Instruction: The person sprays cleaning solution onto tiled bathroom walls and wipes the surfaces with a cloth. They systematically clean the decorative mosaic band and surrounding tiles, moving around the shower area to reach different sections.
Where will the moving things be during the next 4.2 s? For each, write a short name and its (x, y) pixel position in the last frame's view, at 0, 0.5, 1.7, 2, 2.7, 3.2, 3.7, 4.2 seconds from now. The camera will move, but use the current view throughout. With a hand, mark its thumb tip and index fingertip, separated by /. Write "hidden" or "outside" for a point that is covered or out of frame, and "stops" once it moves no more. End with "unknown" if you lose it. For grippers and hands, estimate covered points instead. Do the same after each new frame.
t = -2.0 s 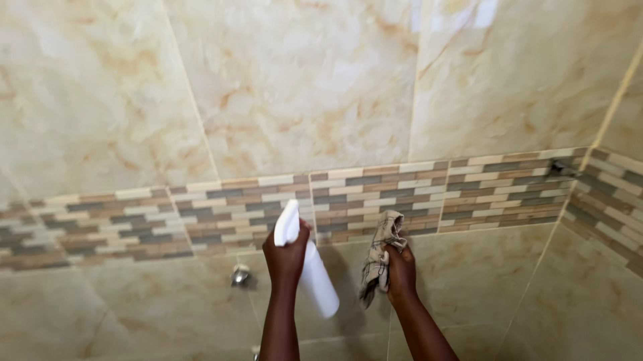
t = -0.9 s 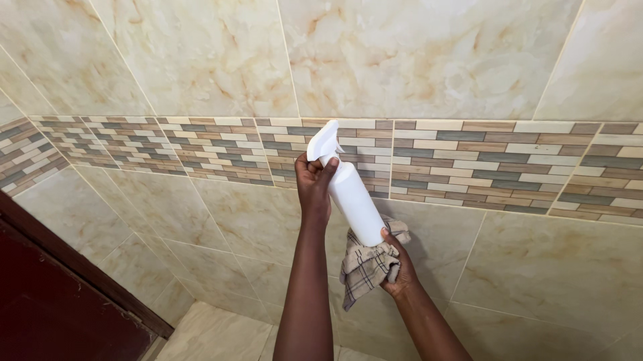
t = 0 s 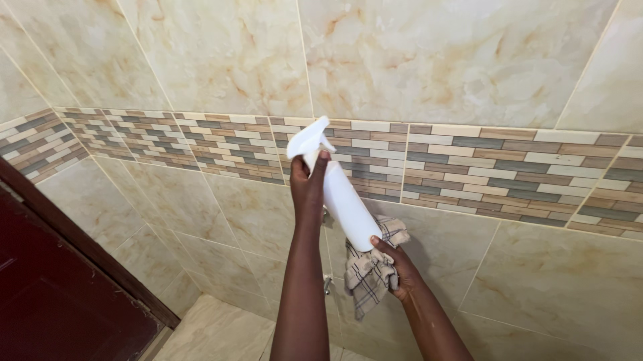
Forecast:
white spray bottle: (337, 188) (336, 191) (421, 255) (430, 266) (316, 259) (354, 271) (383, 268) (377, 249)
beige checked cloth: (370, 268) (376, 282) (476, 305) (481, 308) (412, 286) (417, 297) (469, 298) (553, 201)
left hand: (325, 153)/(313, 148) (324, 155)/(328, 153) (432, 213)/(424, 210) (443, 227)/(433, 233) (324, 224)/(319, 220) (373, 246)/(368, 244) (399, 241)/(394, 234) (385, 223)/(381, 217)
right hand: (375, 239)/(368, 237) (380, 243)/(368, 246) (496, 283)/(478, 279) (502, 284)/(484, 279) (424, 265)/(414, 260) (432, 277)/(426, 271) (483, 279)/(482, 274) (516, 197)/(553, 189)

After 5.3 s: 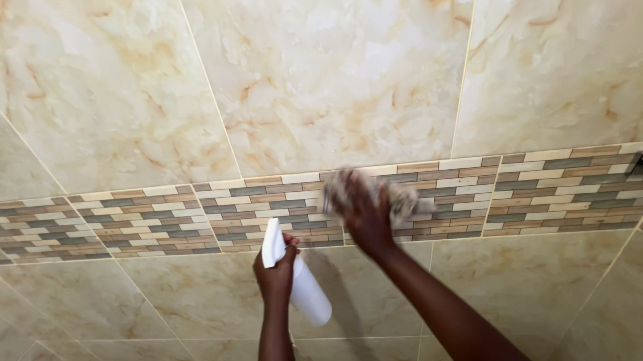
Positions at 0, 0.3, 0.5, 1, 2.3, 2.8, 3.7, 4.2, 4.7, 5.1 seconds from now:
white spray bottle: (299, 275) (292, 275) (292, 273) (280, 269) (240, 268) (224, 276) (218, 279) (217, 279) (223, 271) (217, 279)
beige checked cloth: (378, 199) (392, 242) (407, 209) (349, 170) (294, 150) (314, 219) (271, 204) (305, 207) (286, 113) (252, 178)
left hand: (294, 242)/(290, 237) (286, 246)/(284, 238) (285, 243)/(284, 235) (275, 238)/(275, 233) (234, 239)/(231, 232) (214, 248)/(213, 239) (212, 253)/(208, 244) (211, 252)/(210, 242) (218, 243)/(218, 234) (212, 250)/(211, 240)
right hand: (348, 207)/(334, 188) (375, 267)/(354, 249) (392, 219)/(374, 199) (328, 176)/(310, 150) (270, 166)/(255, 128) (290, 243)/(271, 229) (243, 220)/(222, 203) (284, 238)/(266, 232) (242, 116)/(240, 95) (221, 193)/(201, 178)

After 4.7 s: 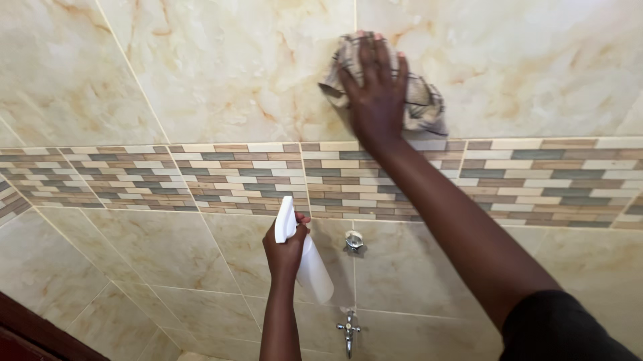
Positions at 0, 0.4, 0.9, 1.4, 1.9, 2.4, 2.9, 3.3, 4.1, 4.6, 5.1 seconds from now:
white spray bottle: (307, 255) (301, 262) (305, 260) (346, 263) (345, 263) (329, 267) (325, 269) (325, 271) (344, 274) (389, 277) (408, 287)
beige checked cloth: (385, 88) (338, 160) (360, 209) (456, 142) (411, 174) (420, 229) (401, 215) (426, 236) (420, 230) (532, 249) (597, 257)
left hand: (303, 226)/(301, 217) (295, 232)/(294, 222) (299, 232)/(298, 223) (343, 232)/(340, 221) (344, 234)/(341, 223) (324, 240)/(322, 229) (320, 243)/(318, 233) (320, 245)/(318, 234) (340, 246)/(339, 236) (387, 250)/(386, 240) (406, 259)/(404, 248)
right hand: (336, 92)/(338, 69) (305, 175)/(287, 159) (341, 241)/(330, 234) (416, 155)/(406, 132) (365, 196)/(365, 165) (390, 251)/(375, 236) (374, 228)/(355, 208) (394, 251)/(384, 238) (395, 242)/(381, 228) (503, 258)/(479, 238) (570, 266)/(544, 244)

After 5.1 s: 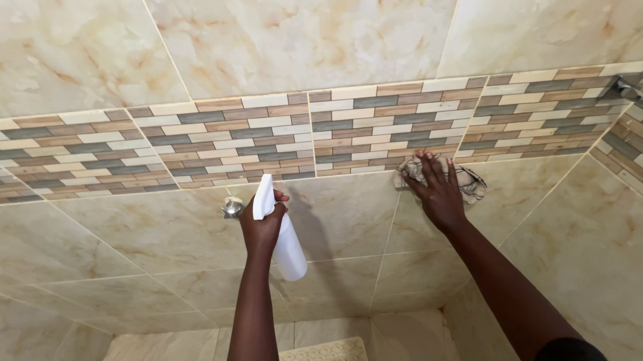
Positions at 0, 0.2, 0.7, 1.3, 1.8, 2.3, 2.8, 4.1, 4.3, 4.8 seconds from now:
white spray bottle: (285, 232) (284, 233) (286, 232) (281, 231) (281, 229) (267, 233) (240, 231) (184, 250) (181, 257) (201, 252)
beige checked cloth: (440, 178) (437, 181) (404, 24) (362, 119) (375, 177) (391, 80) (284, 157) (205, 139) (210, 167) (290, 165)
left hand: (282, 206)/(280, 196) (280, 207)/(278, 197) (282, 208)/(281, 197) (280, 203)/(279, 192) (278, 202)/(277, 190) (263, 204)/(262, 193) (235, 203)/(233, 191) (174, 221)/(170, 209) (170, 229)/(167, 218) (192, 223)/(191, 212)
right hand: (423, 189)/(405, 173) (421, 183)/(408, 168) (412, 29)/(415, 10) (339, 140)/(338, 102) (363, 201)/(349, 185) (362, 92)/(370, 59) (276, 176)/(258, 160) (189, 163)/(169, 149) (194, 193)/(170, 179) (273, 185)/(257, 177)

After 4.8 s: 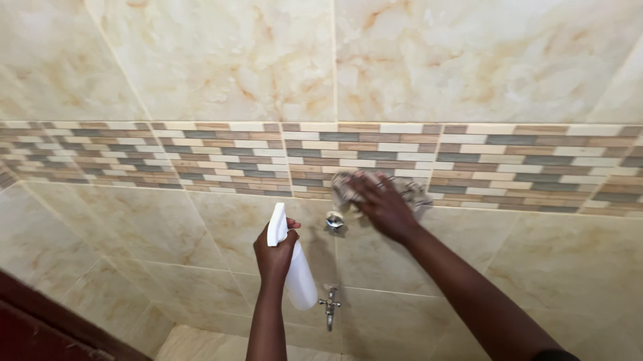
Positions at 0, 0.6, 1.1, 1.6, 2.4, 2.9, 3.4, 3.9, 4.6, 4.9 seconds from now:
white spray bottle: (296, 260) (359, 261) (329, 266) (286, 266) (331, 265) (373, 273) (367, 279) (347, 291) (347, 310) (362, 325)
beige checked cloth: (382, 194) (584, 179) (469, 215) (335, 181) (436, 211) (599, 188) (531, 246) (430, 238) (426, 318) (430, 308)
left hand: (293, 232)/(292, 222) (360, 233)/(360, 222) (330, 238)/(329, 229) (283, 238)/(283, 229) (330, 239)/(330, 229) (373, 247)/(373, 238) (369, 253)/(369, 244) (348, 262)/(349, 252) (350, 284)/(352, 273) (369, 298)/(373, 285)
right hand: (362, 210)/(349, 200) (561, 182)/(577, 164) (444, 220)/(468, 202) (323, 195)/(309, 170) (432, 223)/(416, 203) (572, 207)/(598, 184) (499, 251)/(540, 240) (415, 252)/(413, 221) (442, 317)/(437, 301) (453, 316)/(444, 295)

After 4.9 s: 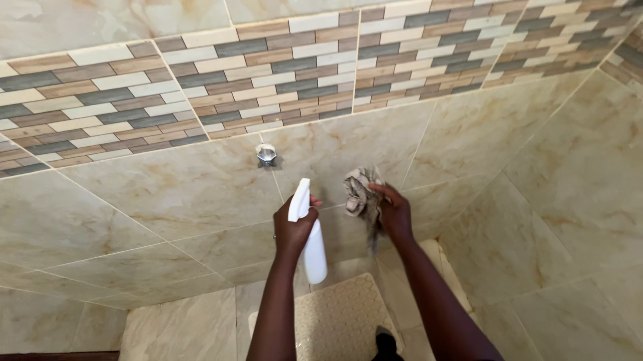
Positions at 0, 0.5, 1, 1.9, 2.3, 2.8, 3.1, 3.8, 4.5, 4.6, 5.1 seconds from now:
white spray bottle: (312, 235) (337, 236) (391, 239) (419, 225) (399, 216) (405, 211) (369, 220) (358, 240) (361, 243) (356, 240) (352, 230)
beige checked cloth: (365, 201) (393, 210) (438, 183) (448, 232) (440, 230) (464, 218) (448, 218) (434, 220) (445, 222) (441, 219) (426, 214)
left hand: (313, 210)/(313, 197) (341, 211)/(342, 198) (407, 217)/(396, 204) (437, 202)/(428, 193) (406, 189)/(396, 181) (405, 180)/(397, 183) (362, 190)/(353, 195) (355, 210)/(348, 212) (356, 211)/(350, 215) (349, 209)/(340, 211) (355, 203)/(347, 205)
right hand: (384, 201)/(374, 187) (409, 177)/(399, 170) (458, 143)/(462, 120) (436, 239)/(430, 205) (446, 211)/(447, 203) (466, 200)/(469, 196) (451, 200)/(453, 195) (439, 204)/(443, 199) (449, 206)/(453, 200) (446, 205)/(450, 199) (430, 198)/(435, 192)

